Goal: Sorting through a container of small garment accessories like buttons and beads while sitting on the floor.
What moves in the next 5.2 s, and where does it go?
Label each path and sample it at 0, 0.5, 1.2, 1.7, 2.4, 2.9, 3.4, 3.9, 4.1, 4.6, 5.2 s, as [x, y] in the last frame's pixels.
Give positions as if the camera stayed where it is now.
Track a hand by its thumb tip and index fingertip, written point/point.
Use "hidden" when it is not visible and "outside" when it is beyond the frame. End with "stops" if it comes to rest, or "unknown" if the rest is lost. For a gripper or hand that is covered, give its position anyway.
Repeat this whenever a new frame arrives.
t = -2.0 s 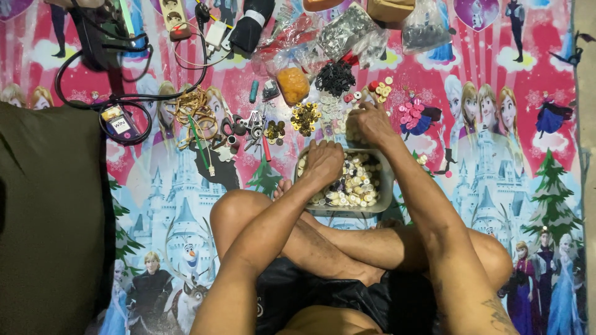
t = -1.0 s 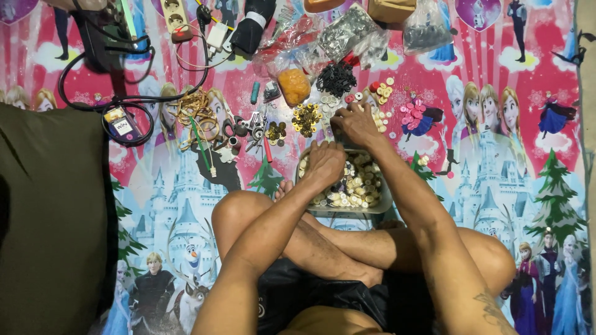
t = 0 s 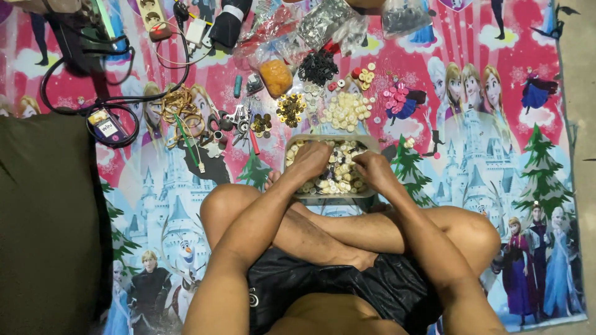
left hand: [323, 160]/[326, 160] [315, 162]/[316, 166] [314, 161]/[316, 163] [314, 162]/[316, 164] [315, 161]/[315, 163] [327, 159]/[326, 161] [337, 144]/[344, 152] [341, 147]/[346, 151] [341, 145]/[346, 151] [337, 142]/[346, 150] [344, 151]/[350, 148]
right hand: [354, 167]/[351, 160] [348, 178]/[344, 171] [348, 187]/[341, 172] [343, 192]/[338, 167] [340, 182]/[337, 159] [344, 177]/[342, 168] [347, 160]/[338, 152] [346, 158]/[343, 151] [347, 159]/[342, 150] [354, 158]/[349, 147] [352, 151]/[350, 142]

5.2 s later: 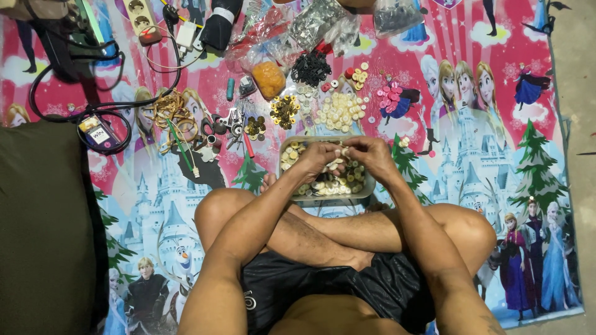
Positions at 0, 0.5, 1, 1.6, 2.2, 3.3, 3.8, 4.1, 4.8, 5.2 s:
handful of cream and white buttons: [334, 162] [334, 162] [330, 160] [331, 157] [326, 138] [319, 142] [321, 135] [318, 132] [317, 139] [323, 137]
left hand: [340, 152]/[346, 149] [340, 152]/[347, 145] [337, 146]/[345, 144] [338, 146]/[335, 139] [324, 124]/[335, 122] [311, 114]/[325, 123] [303, 114]/[324, 120] [302, 112]/[324, 117] [314, 119]/[328, 120] [323, 124]/[330, 124]
right hand: [347, 152]/[345, 143] [341, 154]/[341, 146] [342, 153]/[342, 146] [332, 155]/[329, 142] [349, 124]/[352, 119] [327, 132]/[326, 125] [323, 108]/[323, 105] [309, 97]/[309, 97] [329, 139]/[325, 131] [331, 128]/[331, 124]

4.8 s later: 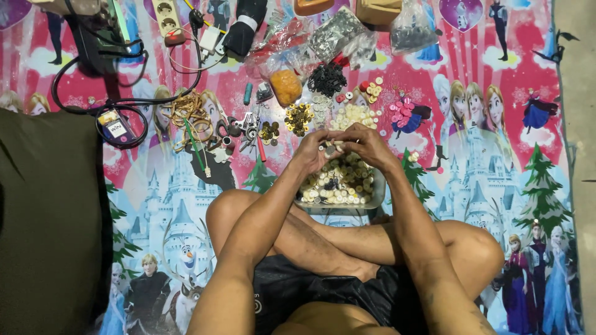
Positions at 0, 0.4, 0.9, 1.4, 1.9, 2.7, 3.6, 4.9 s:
round cream button: hidden [344, 137] [347, 139] [367, 124] [383, 97] hidden hidden hidden
left hand: [330, 129]/[343, 130] [339, 134]/[345, 134] [341, 134]/[345, 135] [337, 139]/[342, 133] [330, 129]/[338, 128] [321, 125]/[338, 127] [330, 130]/[342, 125] [337, 142]/[343, 135]
right hand: [343, 148]/[340, 141] [347, 138]/[346, 134] [350, 138]/[353, 138] [367, 130]/[370, 125] [388, 97]/[390, 97] [341, 140]/[344, 130] [383, 103]/[386, 97] [350, 140]/[351, 138]

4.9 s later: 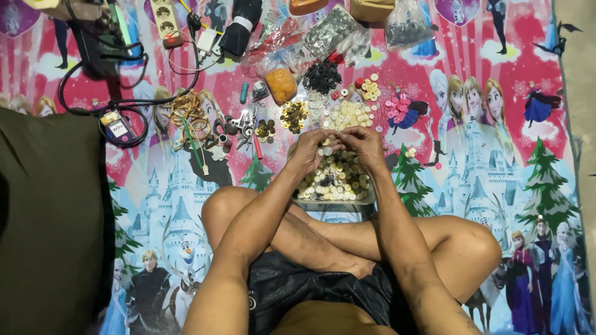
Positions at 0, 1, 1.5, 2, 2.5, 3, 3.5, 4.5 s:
handful of cream and white buttons: [327, 147] [327, 140] [325, 140] [326, 141] [325, 146] [327, 138] [326, 138] [317, 136]
left hand: [329, 137]/[336, 130] [325, 133]/[333, 119] [326, 132]/[336, 123] [320, 122]/[341, 126] [319, 119]/[340, 122] [325, 119]/[340, 119] [317, 118]/[335, 116] [314, 118]/[328, 117]
right hand: [341, 134]/[342, 132] [335, 138]/[335, 126] [330, 138]/[335, 133] [363, 117]/[362, 111] [330, 140]/[332, 134] [373, 101]/[375, 99] [332, 138]/[332, 127] [359, 125]/[362, 121]

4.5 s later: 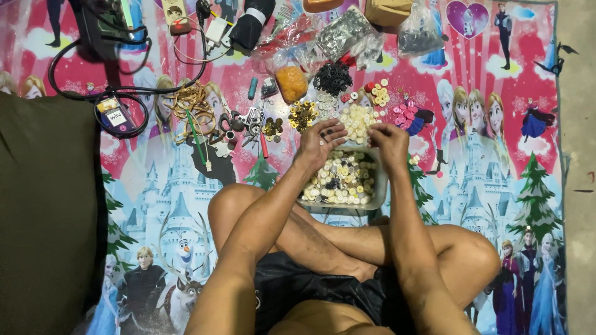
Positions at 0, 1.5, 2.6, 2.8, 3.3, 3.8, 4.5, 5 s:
left hand: [324, 120]/[337, 120] [325, 121]/[338, 120] [309, 112]/[332, 113] [311, 114]/[336, 115] [323, 118]/[341, 121] [326, 127]/[335, 130] [324, 165]/[325, 168] [320, 164]/[320, 167]
right hand: [370, 131]/[373, 127] [357, 123]/[357, 120] [331, 129]/[330, 123] [331, 132]/[332, 128] [321, 143]/[323, 139] [367, 141]/[370, 136] [360, 174]/[359, 172] [337, 182]/[335, 176]

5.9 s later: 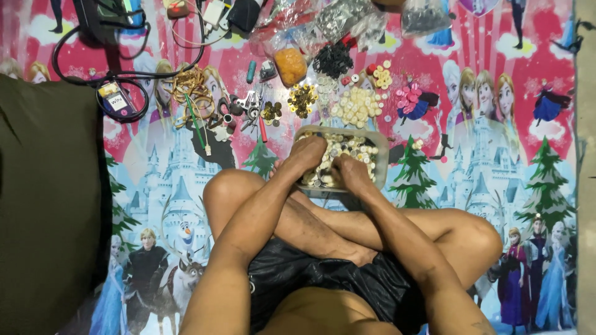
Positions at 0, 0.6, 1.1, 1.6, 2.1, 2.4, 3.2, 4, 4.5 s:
left hand: [317, 158]/[319, 159] [325, 170]/[326, 175] [329, 166]/[327, 169] [332, 144]/[343, 136] [327, 141]/[333, 143] [338, 142]/[344, 152] [336, 145]/[337, 151] [332, 141]/[337, 148] [333, 137]/[336, 148]
right hand: [331, 174]/[335, 169] [343, 166]/[341, 160] [345, 161]/[344, 159] [335, 169]/[333, 164] [341, 160]/[340, 157] [340, 154]/[343, 150] [342, 154]/[341, 146] [346, 157]/[345, 152] [358, 149]/[356, 144]

